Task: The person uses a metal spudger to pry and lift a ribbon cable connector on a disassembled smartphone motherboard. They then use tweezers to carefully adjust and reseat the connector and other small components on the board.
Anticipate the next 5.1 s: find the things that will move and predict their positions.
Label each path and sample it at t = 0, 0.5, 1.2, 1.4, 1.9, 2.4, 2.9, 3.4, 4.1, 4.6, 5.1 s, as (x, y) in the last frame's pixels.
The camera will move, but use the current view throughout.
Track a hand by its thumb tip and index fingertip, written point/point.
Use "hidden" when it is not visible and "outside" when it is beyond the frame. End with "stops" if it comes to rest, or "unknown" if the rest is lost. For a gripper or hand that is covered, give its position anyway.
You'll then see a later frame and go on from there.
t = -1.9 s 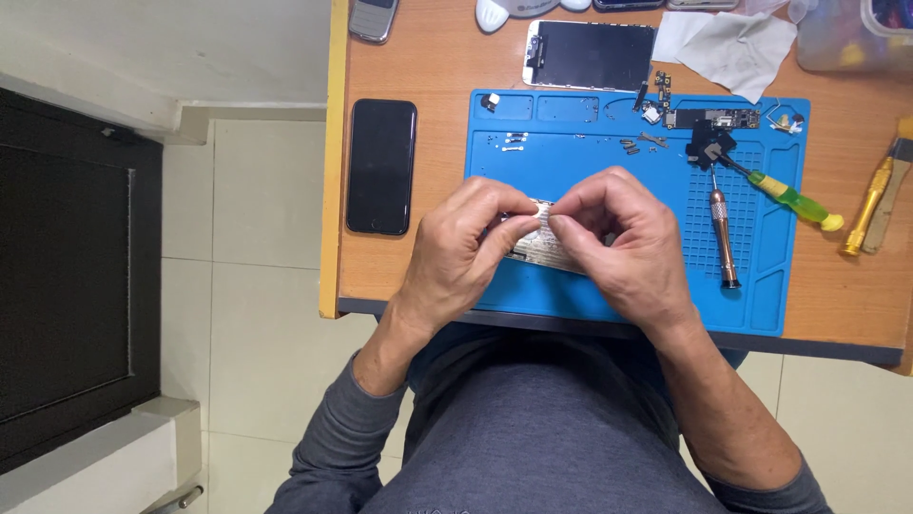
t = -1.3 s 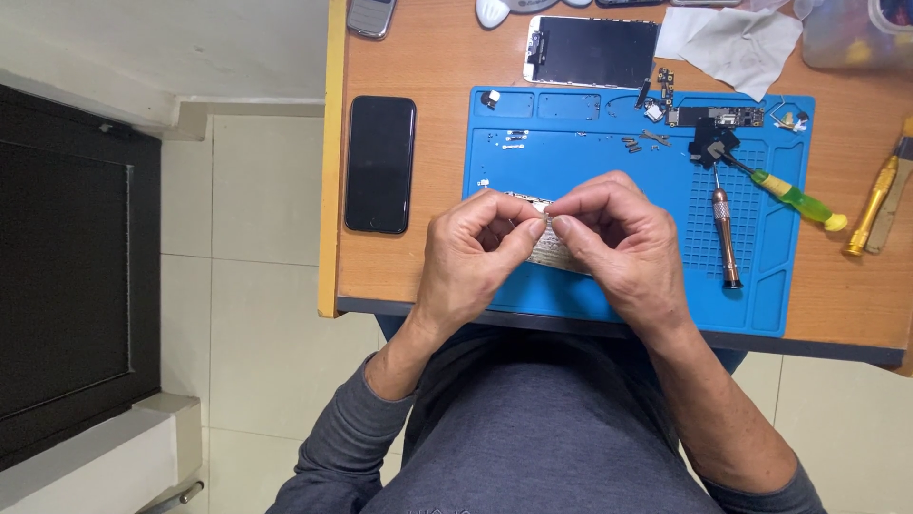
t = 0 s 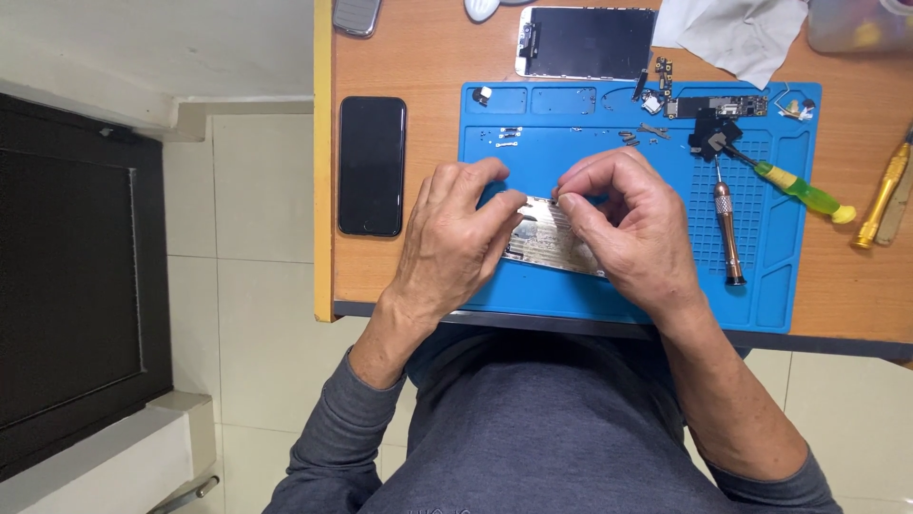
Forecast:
left hand: (515, 212)/(520, 204) (499, 213)/(501, 219) (499, 207)/(503, 211) (500, 206)/(504, 210) (515, 211)/(514, 215) (507, 212)/(509, 208) (514, 207)/(512, 210) (517, 241)/(503, 218) (529, 241)/(512, 209) (534, 240)/(513, 206) (532, 232)/(510, 197)
right hand: (565, 194)/(563, 192) (542, 200)/(545, 200) (535, 218)/(538, 216) (536, 215)/(537, 215) (548, 211)/(548, 211) (533, 213)/(521, 148) (548, 209)/(546, 128) (539, 210)/(537, 139) (580, 200)/(571, 131) (592, 194)/(594, 126) (574, 181)/(574, 125)

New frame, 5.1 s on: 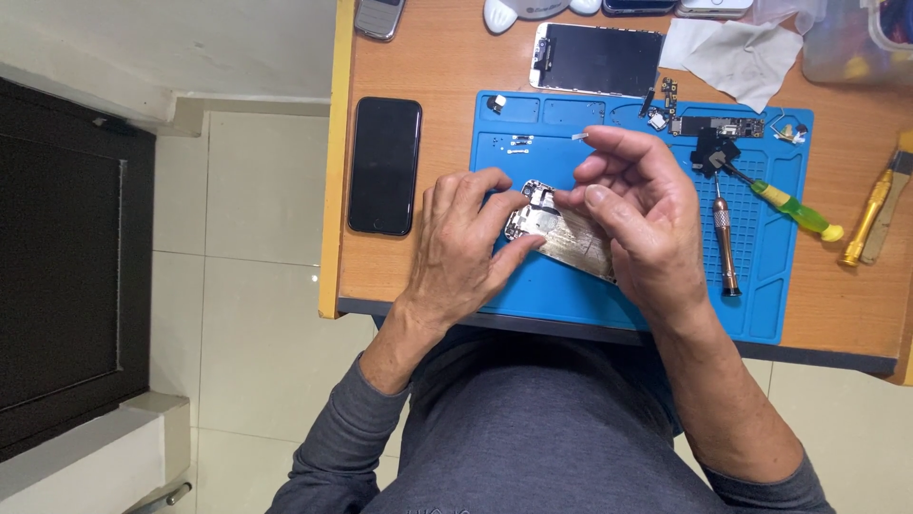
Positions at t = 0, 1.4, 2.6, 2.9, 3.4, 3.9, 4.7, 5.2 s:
metal tweezers: hidden (654, 228) (584, 245) (614, 247) (643, 218) (621, 227) (589, 227) (594, 234)
left hand: (542, 235)/(523, 201) (535, 217)/(525, 195) (542, 211)/(551, 212) (520, 205)/(515, 176) (523, 199)/(525, 181) (520, 196)/(524, 182) (534, 193)/(533, 179) (540, 191)/(536, 186)
right hand: (589, 187)/(590, 134) (666, 263)/(671, 179) (587, 259)/(594, 185) (615, 255)/(600, 193) (620, 231)/(598, 195) (623, 241)/(643, 164) (592, 242)/(603, 163) (593, 248)/(605, 168)

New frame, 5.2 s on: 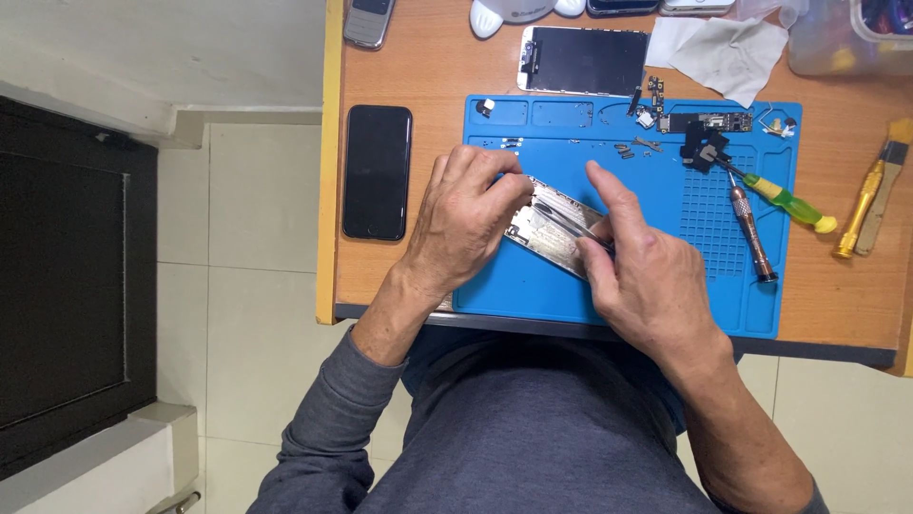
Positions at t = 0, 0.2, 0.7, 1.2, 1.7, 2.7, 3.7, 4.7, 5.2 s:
metal tweezers: (585, 233) (591, 232) (586, 228) (589, 224) (608, 209) (608, 211) (586, 211) (591, 212) (634, 211)
right hand: (585, 247)/(593, 167) (599, 248)/(602, 181) (588, 241)/(588, 173) (595, 234)/(586, 178) (613, 223)/(610, 181) (604, 217)/(601, 189) (595, 207)/(574, 191) (599, 210)/(572, 200) (639, 214)/(629, 182)

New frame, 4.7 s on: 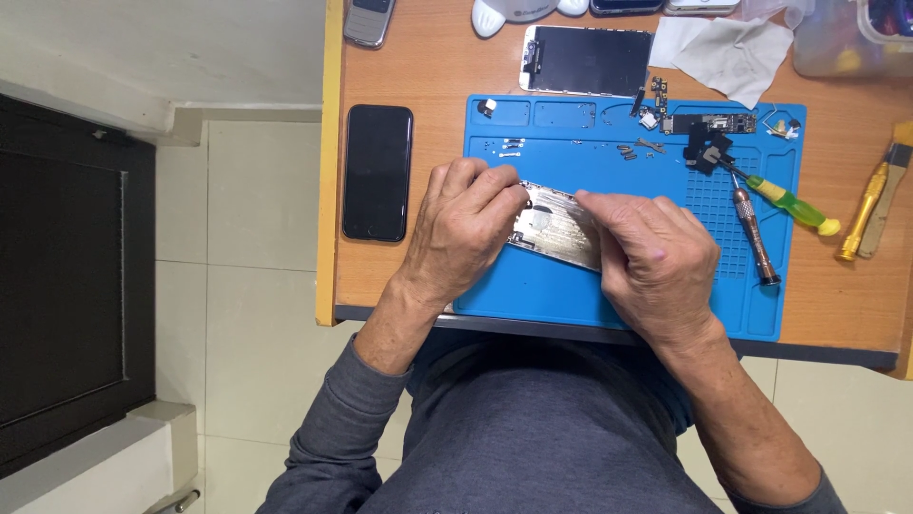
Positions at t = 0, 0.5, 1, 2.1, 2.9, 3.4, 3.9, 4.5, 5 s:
silver phone housing: (566, 228) (575, 232) (587, 235) (587, 235) (573, 233) (559, 229) stops
metal tweezers: (593, 214) (636, 213) (655, 224) (655, 223) (579, 210) (676, 241) stops
left hand: (518, 196)/(520, 203) (530, 201)/(530, 194) (588, 194)/(593, 188) (543, 198)/(545, 192) (529, 196)/(537, 192) (519, 201)/(520, 204) (510, 201)/(514, 207) (505, 199)/(512, 210) (503, 200)/(510, 212)
right hand: (602, 213)/(574, 202) (642, 217)/(633, 185) (660, 228)/(668, 196) (670, 223)/(677, 191) (584, 198)/(578, 197) (564, 201)/(553, 198) (540, 206)/(532, 202) stops

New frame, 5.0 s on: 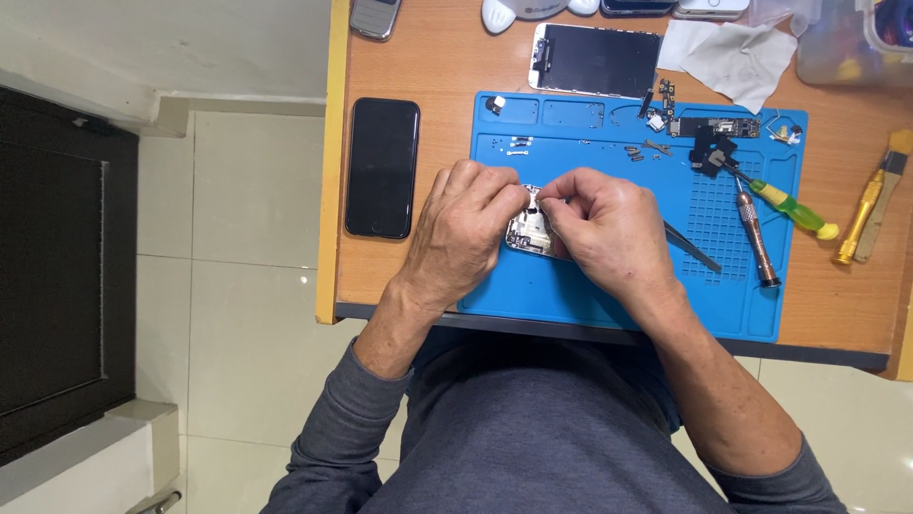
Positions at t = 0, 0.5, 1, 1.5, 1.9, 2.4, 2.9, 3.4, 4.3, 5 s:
silver phone housing: (568, 226) (567, 226) (568, 226) (569, 227) (568, 226) (568, 226) (569, 226) (570, 227) (574, 228) (592, 235)
left hand: (518, 198)/(524, 210) (519, 204)/(525, 208) (516, 204)/(525, 208) (517, 207)/(523, 210) (515, 207)/(522, 210) (517, 209)/(525, 213) (521, 213)/(532, 215) (521, 215)/(536, 217) (520, 213)/(538, 208) (534, 218)/(549, 181)
right hand: (549, 207)/(541, 201) (552, 204)/(542, 196) (549, 205)/(547, 197) (555, 199)/(550, 199) (553, 199)/(548, 200) (553, 202)/(548, 202) (552, 204)/(547, 204) (556, 197)/(549, 196) (571, 196)/(560, 191) (674, 225)/(667, 187)

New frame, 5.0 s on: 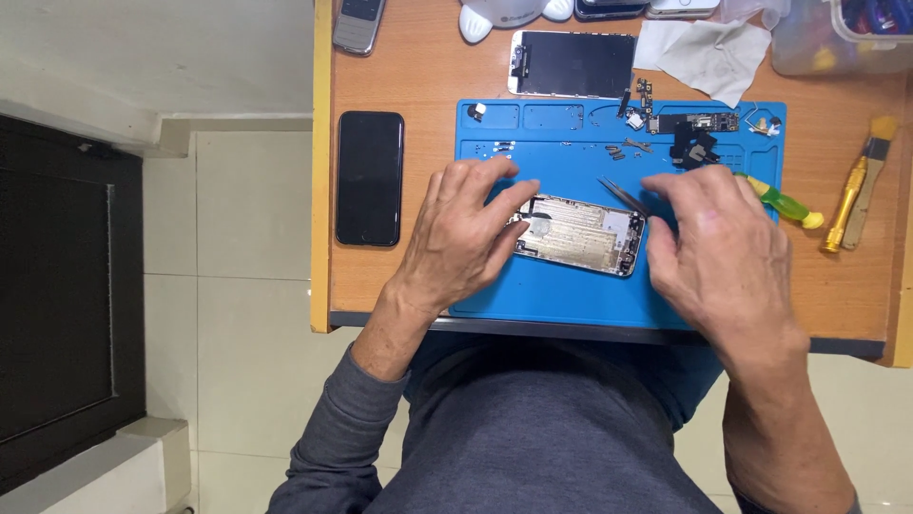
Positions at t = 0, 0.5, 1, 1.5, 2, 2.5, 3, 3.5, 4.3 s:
metal tweezers: (631, 203) (647, 198) (668, 228) (668, 228) (668, 228) (638, 199) (656, 202) (617, 211) (592, 206)
left hand: (520, 219)/(531, 182) (514, 212)/(514, 215) (511, 217)/(513, 217) (510, 220)/(508, 222) (511, 219)/(513, 229) (509, 220)/(506, 223) (511, 221)/(509, 223) stops
right hand: (658, 222)/(650, 184) (663, 219)/(656, 186) (557, 221)/(536, 212) (549, 217)/(544, 208) (567, 215)/(561, 210) (664, 224)/(664, 187) (670, 225)/(652, 189) (643, 237)/(626, 216) (584, 221)/(572, 196)

